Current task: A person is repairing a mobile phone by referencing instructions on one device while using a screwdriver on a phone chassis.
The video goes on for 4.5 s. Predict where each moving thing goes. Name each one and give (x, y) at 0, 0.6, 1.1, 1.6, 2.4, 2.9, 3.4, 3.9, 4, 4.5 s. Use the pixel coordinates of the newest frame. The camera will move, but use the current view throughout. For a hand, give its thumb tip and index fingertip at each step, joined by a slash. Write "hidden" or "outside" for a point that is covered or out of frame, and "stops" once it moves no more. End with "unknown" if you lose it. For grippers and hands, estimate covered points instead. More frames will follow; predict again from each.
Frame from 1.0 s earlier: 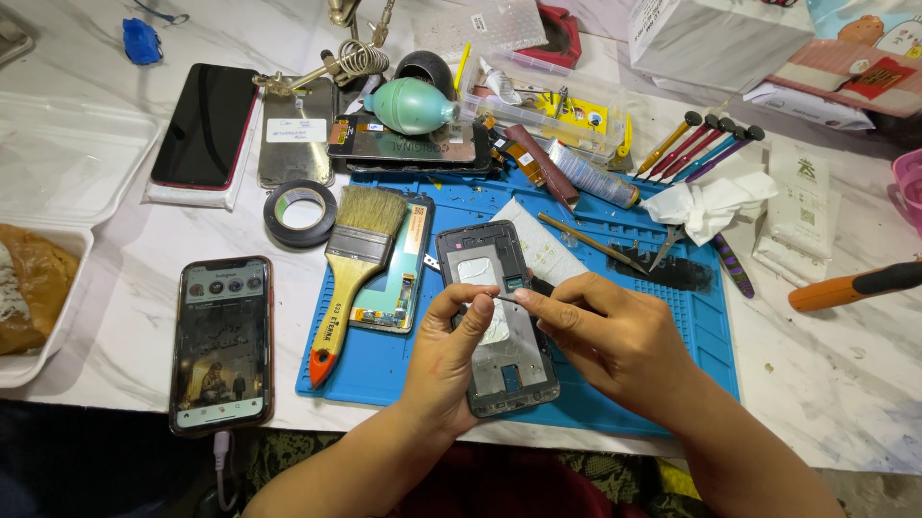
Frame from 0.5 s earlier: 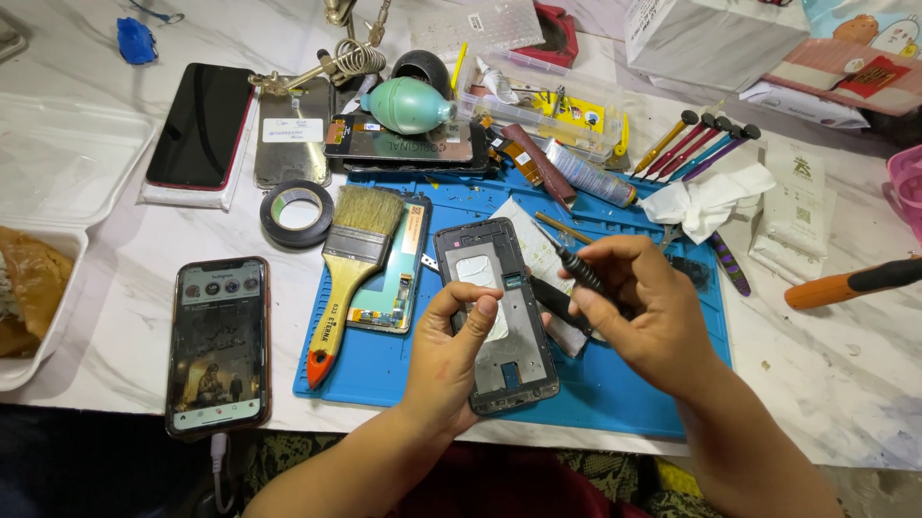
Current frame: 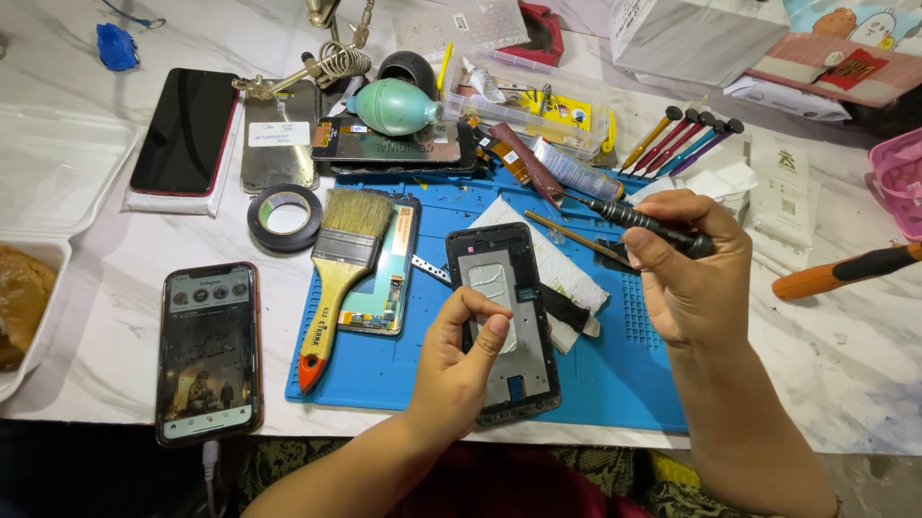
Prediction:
black and silver phone chassis: (504, 322) (525, 343) (528, 345) (527, 346) (525, 344) (505, 328) (505, 329) (500, 324) stops
black precision screwdriver: (645, 224) (646, 249) (619, 256) (603, 258) (623, 268) (589, 312) (573, 313) (565, 300) (557, 301) (556, 299)
left hand: (500, 316)/(504, 324) (529, 336)/(527, 344) (530, 338)/(529, 345) (531, 338)/(529, 348) (526, 337)/(527, 344) (497, 317)/(499, 325) (498, 316)/(501, 324) (488, 308)/(489, 318) (485, 307)/(487, 317) (482, 305)/(482, 314)
right hand: (628, 234)/(647, 215) (631, 259)/(642, 241) (595, 270)/(625, 237) (584, 271)/(613, 237) (603, 280)/(635, 243) (568, 326)/(591, 281) (557, 331)/(604, 280) (548, 334)/(595, 286) (544, 329)/(583, 291) (549, 327)/(587, 298)

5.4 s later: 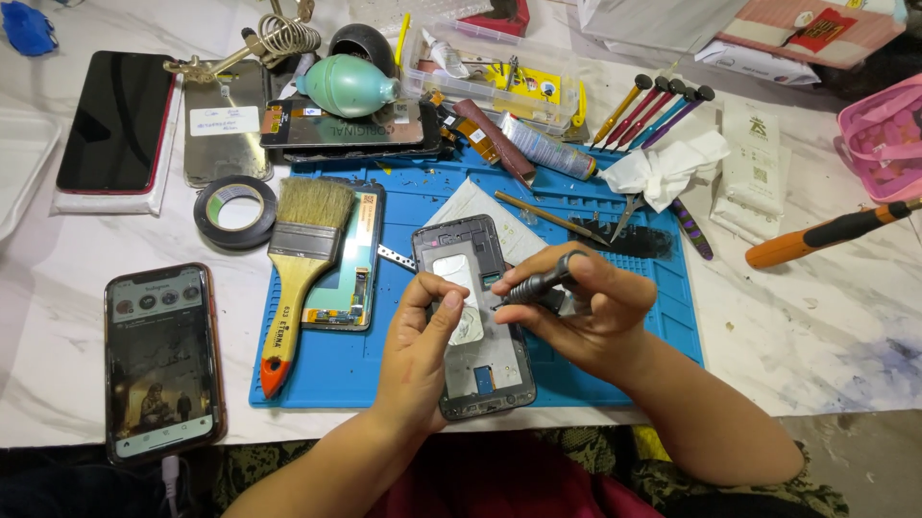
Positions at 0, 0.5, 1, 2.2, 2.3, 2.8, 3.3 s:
black and silver phone chassis: (474, 318) (472, 318) (471, 316) (439, 300) stops
black precision screwdriver: (537, 285) (530, 280) (527, 277) (535, 309) (533, 308) (502, 328) (494, 327)
left hand: (457, 297)/(457, 304) (453, 296)/(454, 303) (454, 295)/(456, 303) (414, 286)/(420, 293) (417, 287)/(423, 291) stops
right hand: (504, 325)/(575, 266) (512, 326)/(560, 261) (520, 307)/(557, 249) (524, 337)/(580, 279) (517, 345)/(577, 287) (489, 362)/(542, 313) (484, 357)/(528, 312)

